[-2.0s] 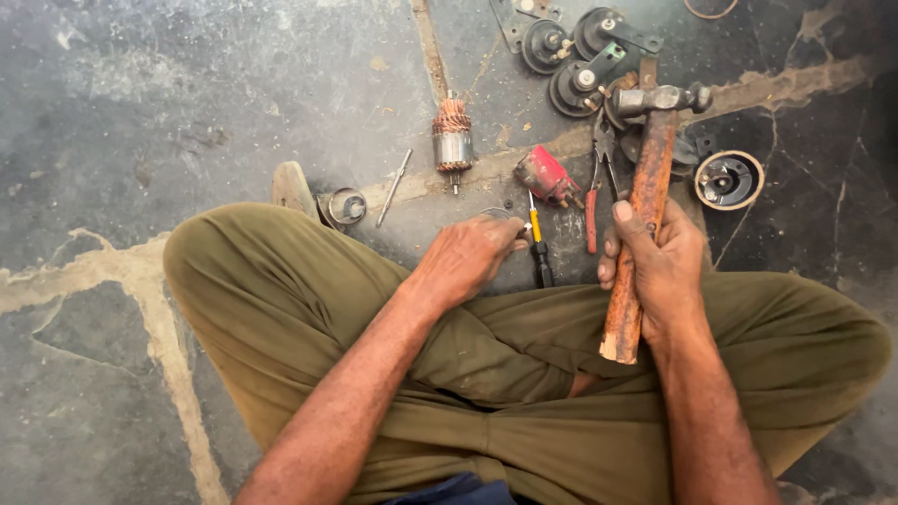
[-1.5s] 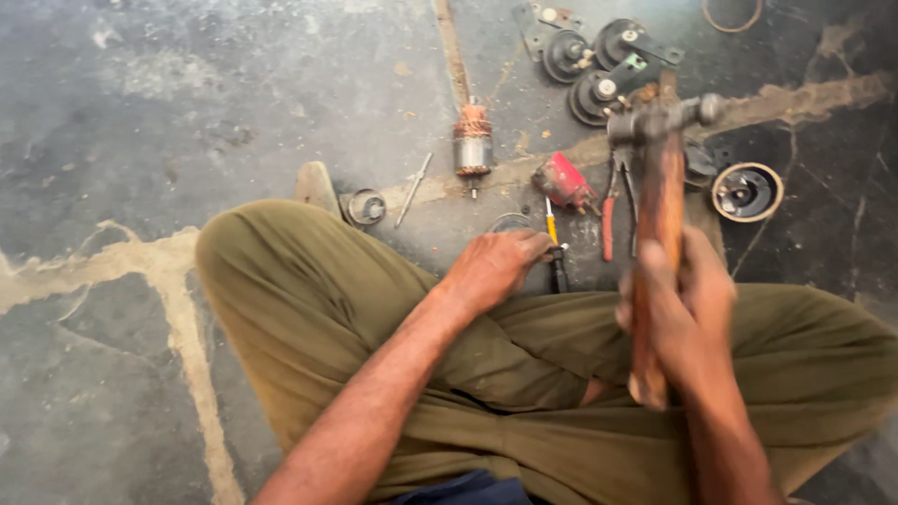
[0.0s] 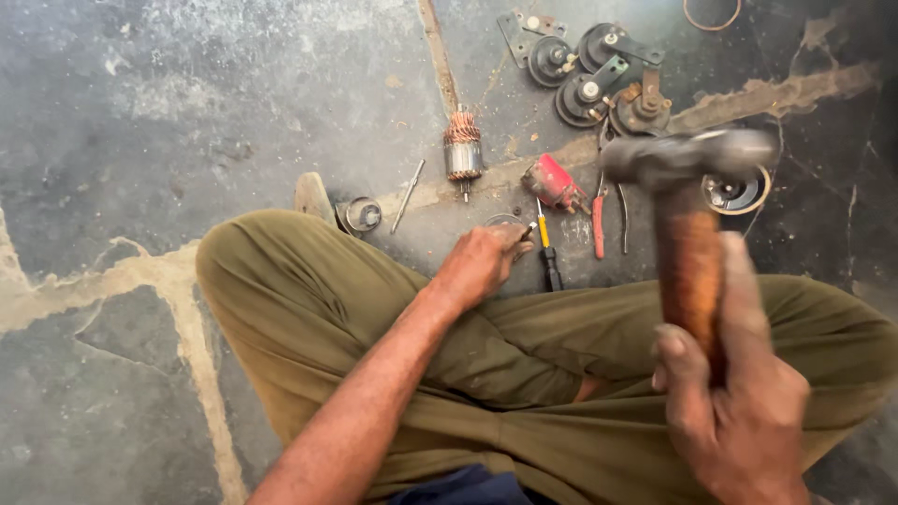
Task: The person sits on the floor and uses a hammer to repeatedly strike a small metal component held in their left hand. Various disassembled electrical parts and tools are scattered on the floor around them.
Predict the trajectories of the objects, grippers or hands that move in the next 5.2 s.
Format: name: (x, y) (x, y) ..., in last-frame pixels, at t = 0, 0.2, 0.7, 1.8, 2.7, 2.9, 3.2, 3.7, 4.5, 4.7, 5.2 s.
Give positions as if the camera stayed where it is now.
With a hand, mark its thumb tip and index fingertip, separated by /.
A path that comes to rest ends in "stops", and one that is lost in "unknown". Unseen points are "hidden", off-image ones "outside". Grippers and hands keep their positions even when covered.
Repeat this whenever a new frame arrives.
ball-peen hammer with wooden handle: (689, 267) (583, 273) (588, 270) (577, 252) (590, 163) stops
thin dark metal punch: (526, 233) (523, 233) (519, 232) (525, 227) (522, 263) (521, 266) (536, 251) (569, 214) (525, 231) (524, 234) (534, 224)
left hand: (526, 243)/(520, 239) (525, 243)/(516, 240) (523, 245)/(514, 243) (515, 240)/(507, 242) (508, 245)/(500, 210) (517, 256)/(507, 212) (497, 226)/(502, 189) (501, 220)/(492, 200) (499, 244)/(495, 195) (505, 239)/(510, 194) (530, 237)/(537, 211)
right hand: (667, 329)/(727, 253) (586, 311)/(609, 237) (591, 297)/(618, 223) (572, 271)/(590, 212) (552, 256)/(536, 229) (553, 254)/(532, 230) (581, 235)/(573, 227) (561, 223)/(564, 209) (542, 241)/(539, 223) (541, 239)/(539, 224) (536, 233)/(532, 207)

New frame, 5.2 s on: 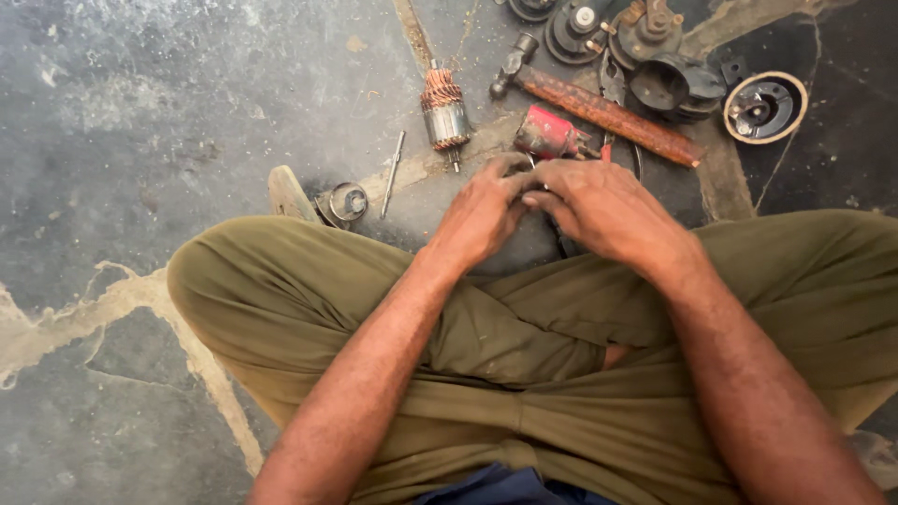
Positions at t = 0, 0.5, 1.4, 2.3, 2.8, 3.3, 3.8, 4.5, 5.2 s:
ball-peen hammer with wooden handle: (596, 109) (591, 111) (635, 243) (580, 254) (649, 220) (592, 125) (604, 146) stops
thin dark metal punch: (533, 189) (533, 184) (526, 177) (518, 182) (525, 178) (513, 183) (534, 188) (525, 212) (520, 189)
round metal motor end cap: (519, 189) (515, 184) (509, 174) (504, 174) (509, 177) (499, 184) (509, 179) (499, 175) (467, 159)
left hand: (531, 203)/(536, 173) (534, 206)/(532, 189) (524, 193)/(523, 178) (516, 195)/(523, 180) (520, 199)/(518, 185) (522, 198)/(517, 178) (507, 197)/(507, 157) (527, 179)/(507, 174) (440, 109)/(474, 136)
right hand: (533, 202)/(526, 171) (608, 136)/(592, 96) (617, 272)/(667, 184) (583, 274)/(602, 184) (614, 254)/(645, 168) (589, 154)/(594, 91) (554, 193)/(560, 174) (545, 237)/(551, 235) (547, 211)/(567, 211)

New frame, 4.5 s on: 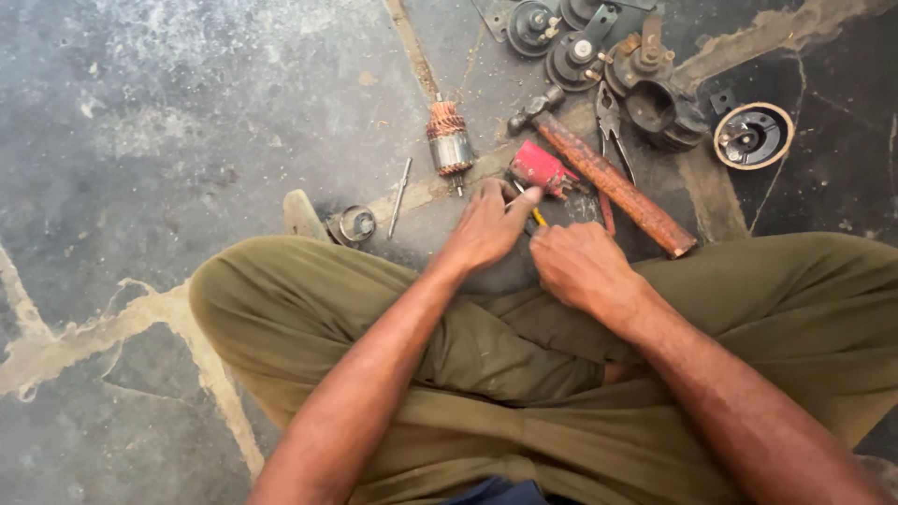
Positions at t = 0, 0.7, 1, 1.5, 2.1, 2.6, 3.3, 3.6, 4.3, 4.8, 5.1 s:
ball-peen hammer with wooden handle: (603, 177) (603, 177) (603, 177) (603, 177) (603, 177) (603, 177) (585, 172) (632, 120) (558, 245) (612, 222) (564, 233)
thin dark metal punch: (528, 231) (520, 209) (562, 166) (576, 199) (532, 201) (515, 207) (517, 199) (519, 190) (517, 199) (514, 199) (510, 196)
round metal motor end cap: (502, 196) (470, 181) (483, 190) (501, 196) (501, 199) (498, 199) (497, 192) hidden hidden hidden hidden
left hand: (529, 200)/(510, 196) (445, 135)/(477, 160) (454, 153)/(487, 167) (514, 194)/(494, 178) (505, 198)/(495, 179) (521, 221)/(527, 189) (524, 211)/(520, 200) (525, 203)/(520, 195) (519, 206)/(518, 199) stops
right hand: (547, 255)/(553, 253) (547, 230)/(565, 230) (583, 188)/(586, 187) (573, 207)/(577, 195) (535, 194)/(545, 193) (515, 203)/(531, 194) (574, 206)/(587, 172) (613, 140)/(640, 82) (555, 263)/(556, 182) (597, 254)/(620, 171) (560, 259)/(575, 187)

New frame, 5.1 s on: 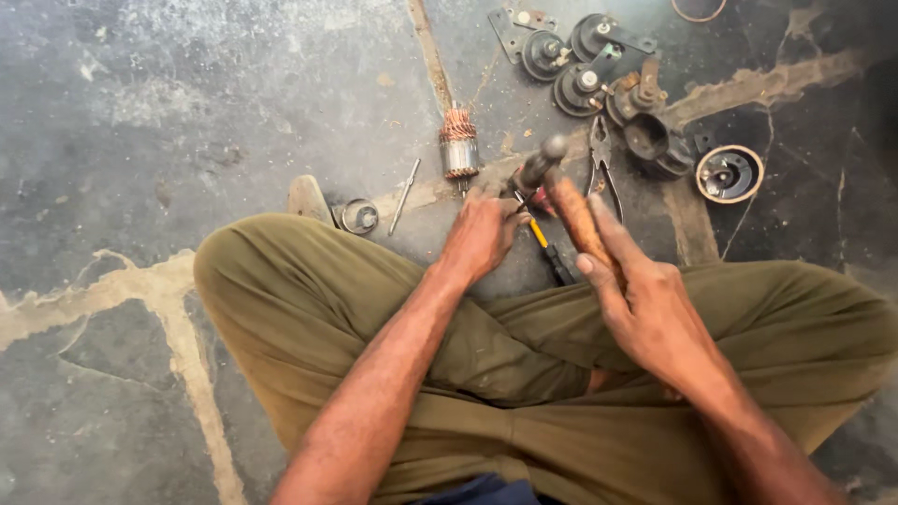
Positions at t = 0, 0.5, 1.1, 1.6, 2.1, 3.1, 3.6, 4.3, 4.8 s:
ball-peen hammer with wooden handle: (586, 238) (572, 152) (626, 157) (622, 172) (591, 180) (654, 144) (553, 182) (544, 182) (609, 235)
thin dark metal punch: (521, 206) (531, 205) (556, 198) (557, 200) (536, 181) (559, 207) (531, 200) (524, 208) (520, 212)
round metal motor end cap: hidden (510, 196) (508, 196) (497, 189) (477, 167) (500, 206) stops
left hand: (526, 219)/(523, 213) (526, 223)/(528, 206) (518, 211)/(519, 199) (504, 196)/(490, 162) (493, 172)/(486, 144) (509, 220)/(503, 182) (500, 219)/(500, 179) (519, 216)/(521, 202) (525, 217)/(523, 206)
right hand: (583, 262)/(601, 197) (542, 180)/(557, 179) (581, 173)/(593, 169) (582, 191)/(591, 177) (572, 203)/(593, 182) (601, 171)/(629, 160) (536, 194)/(553, 164) (524, 202)/(546, 169) (595, 262)/(618, 176)

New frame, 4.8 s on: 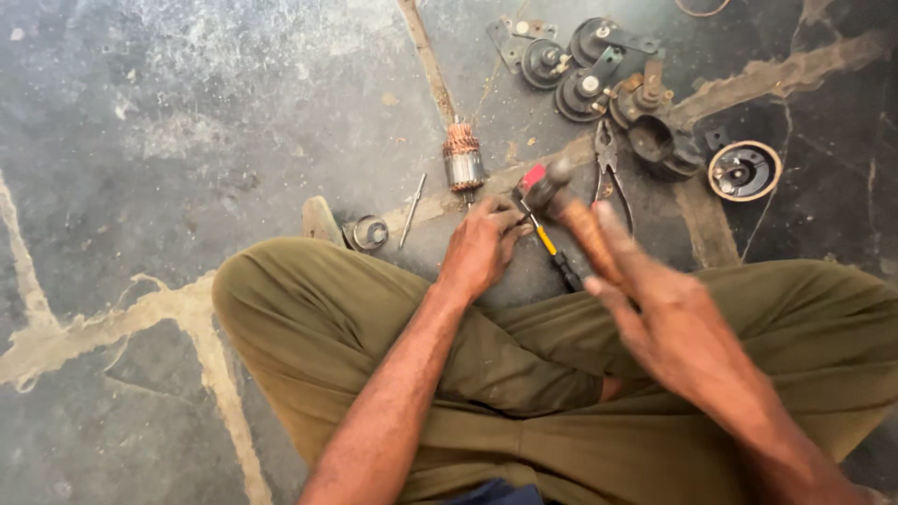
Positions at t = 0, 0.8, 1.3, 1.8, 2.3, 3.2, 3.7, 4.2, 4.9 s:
ball-peen hammer with wooden handle: (600, 252) (616, 237) (573, 257) (588, 164) (593, 176) stops
thin dark metal punch: (522, 220) (515, 208) (517, 203) (519, 199) (545, 212) (554, 208) (550, 212) (544, 214) (538, 212)
left hand: (527, 226)/(526, 214) (522, 227)/(521, 220) (527, 225)/(523, 213) (525, 221)/(519, 206) (518, 225)/(508, 187) (515, 220)/(508, 177) (513, 220)/(505, 178) (520, 220)/(520, 173) (541, 223)/(539, 209)
right hand: (590, 279)/(609, 189) (602, 265)/(629, 185) (574, 280)/(576, 196) (546, 199)/(562, 126) (577, 176)/(571, 184) (581, 199)/(577, 198) (579, 202)/(585, 196) (552, 216)/(561, 210) (585, 189)/(597, 161)

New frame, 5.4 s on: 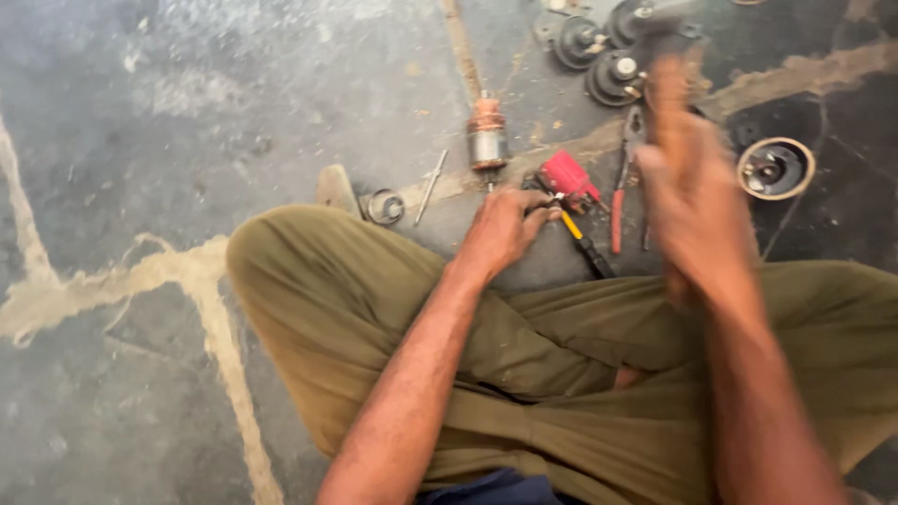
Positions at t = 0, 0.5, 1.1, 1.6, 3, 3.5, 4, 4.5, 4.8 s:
ball-peen hammer with wooden handle: (673, 140) (622, 268) (669, 247) (616, 260) (612, 166) stops
thin dark metal punch: (549, 202) (547, 201) (556, 199) (551, 197) (546, 195) (558, 205) (553, 208) (570, 173) (613, 186)
round metal motor end cap: (530, 194) (527, 192) (533, 193) (529, 189) (527, 188) (528, 192) (538, 179) (496, 166) (518, 187)
left hand: (555, 211)/(551, 201) (548, 212)/(546, 202) (554, 217)/(551, 203) (552, 212)/(551, 197) (548, 206)/(545, 192) (533, 192)/(528, 164) (552, 169)/(529, 166) (469, 137)/(494, 155) (519, 161)/(507, 164)
right hand: (635, 146)/(662, 115) (614, 299)/(646, 225) (642, 263)/(674, 205) (603, 269)/(622, 201) (603, 170)/(624, 128) (591, 204)/(590, 191) (570, 220)/(573, 224) (588, 194)/(593, 186) (617, 192)/(623, 172)

